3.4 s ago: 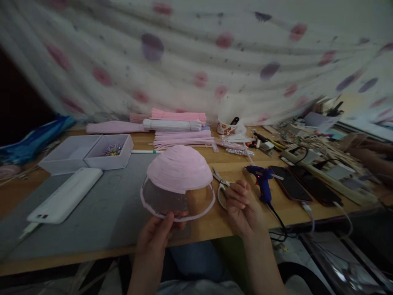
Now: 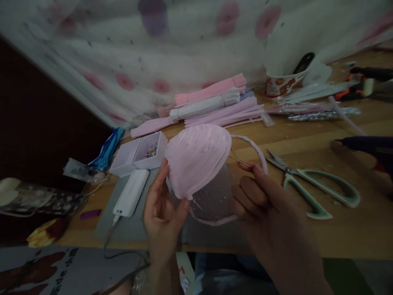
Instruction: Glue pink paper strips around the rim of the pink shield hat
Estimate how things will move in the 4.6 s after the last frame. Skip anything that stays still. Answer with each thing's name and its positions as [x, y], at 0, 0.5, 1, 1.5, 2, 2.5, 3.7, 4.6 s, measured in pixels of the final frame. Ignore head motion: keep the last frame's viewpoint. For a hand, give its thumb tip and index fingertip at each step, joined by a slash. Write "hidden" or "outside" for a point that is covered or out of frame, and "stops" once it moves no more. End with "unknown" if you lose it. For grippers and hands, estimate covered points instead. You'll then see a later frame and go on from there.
left hand: [189, 195]/[166, 169] [187, 195]/[166, 170] [182, 197]/[162, 173] [184, 197]/[164, 174] [184, 198]/[171, 175] [185, 199]/[174, 174] [194, 199]/[172, 170] [195, 197]/[173, 171]
right hand: [252, 162]/[242, 167] [251, 166]/[242, 170] [246, 170]/[258, 193] [245, 169]/[240, 171] [247, 170]/[239, 174] [247, 171]/[241, 176] [255, 165]/[249, 169] [258, 169]/[251, 172]

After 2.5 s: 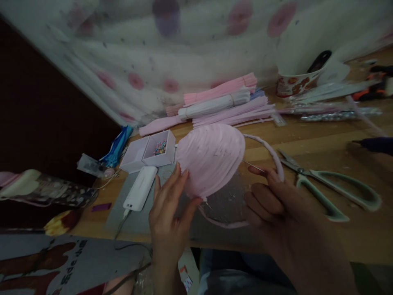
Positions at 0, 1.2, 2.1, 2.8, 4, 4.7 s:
pink dome hat with wire frame: [216, 167] [222, 166] [222, 166] [219, 168] [229, 166] [232, 165]
left hand: [196, 194]/[188, 169] [205, 195]/[186, 165] [206, 194]/[187, 166] [204, 195]/[184, 169] [181, 198]/[185, 210] [182, 196]/[193, 200]
right hand: [263, 168]/[257, 173] [271, 163]/[264, 167] [274, 167]/[266, 170] [271, 170]/[259, 173] [281, 167]/[279, 171] [280, 189]/[277, 185]

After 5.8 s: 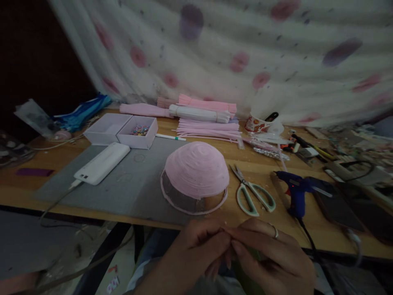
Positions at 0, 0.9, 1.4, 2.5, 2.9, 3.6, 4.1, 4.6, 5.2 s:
long pink strip: hidden hidden hidden hidden hidden hidden [330, 188] [219, 240] [205, 212]
left hand: [235, 231]/[231, 259] [227, 225]/[224, 256] [226, 220]/[224, 251] [186, 197]/[194, 198] [186, 197]/[194, 196] [186, 197]/[193, 198] [152, 189]/[153, 188] [155, 201]/[167, 196] [168, 188]/[172, 183]
right hand: [233, 244]/[226, 230] [226, 228]/[220, 223] [225, 226]/[220, 223] [264, 175]/[264, 156] [201, 126]/[202, 120] [201, 126]/[203, 119] [216, 163]/[216, 156] [209, 237]/[204, 230] [196, 205]/[197, 211]

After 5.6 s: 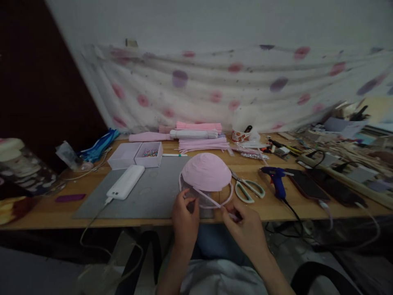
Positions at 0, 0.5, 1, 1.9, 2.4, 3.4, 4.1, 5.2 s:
pink dome hat with wire frame: [206, 178] [206, 178] [184, 174] [212, 185] [207, 182] [208, 178] [212, 163] [183, 162]
long pink strip: [227, 211] [234, 221] [237, 232] [252, 213] [243, 213] [241, 209] [243, 200] [256, 209]
left hand: [195, 199]/[189, 191] [186, 196]/[189, 193] [163, 178]/[159, 181] [208, 199]/[210, 203] [196, 196]/[198, 199] [183, 194]/[188, 191] [202, 199]/[197, 189] [164, 185]/[163, 183]
right hand: [223, 207]/[227, 217] [223, 215]/[223, 222] [236, 229]/[239, 241] [251, 200]/[242, 204] [244, 205]/[237, 211] [242, 202]/[238, 211] [243, 186]/[240, 197] [254, 201]/[249, 208]

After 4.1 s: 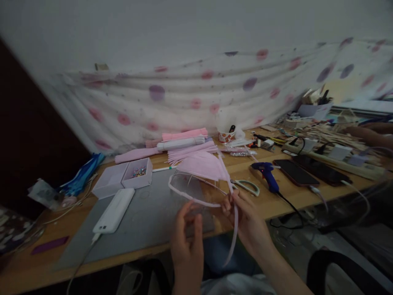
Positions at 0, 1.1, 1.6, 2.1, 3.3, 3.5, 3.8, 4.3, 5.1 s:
pink dome hat with wire frame: [200, 172] [175, 175] [189, 182] stops
long pink strip: [236, 206] [252, 212] [240, 219] [230, 221] [230, 227] [228, 231] [227, 230] [230, 224] [235, 196]
left hand: [196, 215]/[189, 203] [156, 206]/[154, 204] [169, 194]/[167, 196] [196, 211]/[190, 204] [197, 204]/[197, 203] [197, 205]/[197, 202] [197, 206]/[197, 203] [197, 204]/[198, 207] [197, 203]/[198, 208]
right hand: [232, 193]/[233, 203] [248, 205]/[246, 212] [228, 215]/[230, 225] [217, 215]/[221, 226] [218, 217]/[221, 225] [217, 218]/[218, 225] [214, 219]/[215, 225] [218, 216]/[219, 222] [218, 191]/[220, 199]

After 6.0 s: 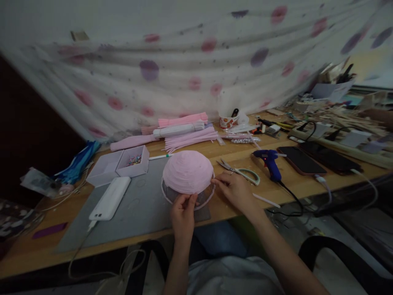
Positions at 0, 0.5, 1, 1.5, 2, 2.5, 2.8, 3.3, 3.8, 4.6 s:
pink dome hat with wire frame: [189, 176] [189, 176] [189, 176] [189, 176] [183, 175] [172, 151] [178, 134] [183, 127] [187, 127] [187, 127]
long pink strip: [235, 187] [237, 189] [238, 189] [237, 189] [229, 206] [223, 184] [225, 176] [210, 171] [213, 165] [213, 165]
green and white scissors: [235, 170] [235, 170] [235, 170] [235, 170] [236, 172] [246, 155] [248, 161] [229, 171] [237, 173] [233, 167]
left hand: [196, 192]/[197, 200] [196, 195]/[194, 197] [197, 195]/[196, 198] [195, 194]/[195, 199] [192, 198]/[192, 197] [184, 181]/[186, 178] [196, 172]/[197, 170] [203, 168]/[203, 168] [208, 162]/[207, 162] [208, 163]/[207, 162]
right hand: [213, 180]/[213, 185] [216, 184]/[215, 186] [217, 184]/[217, 187] [217, 184]/[216, 187] [235, 175]/[240, 173] [257, 154]/[242, 163] [243, 175]/[235, 162] [237, 177]/[225, 166] [246, 180]/[234, 166] [241, 170]/[232, 165]

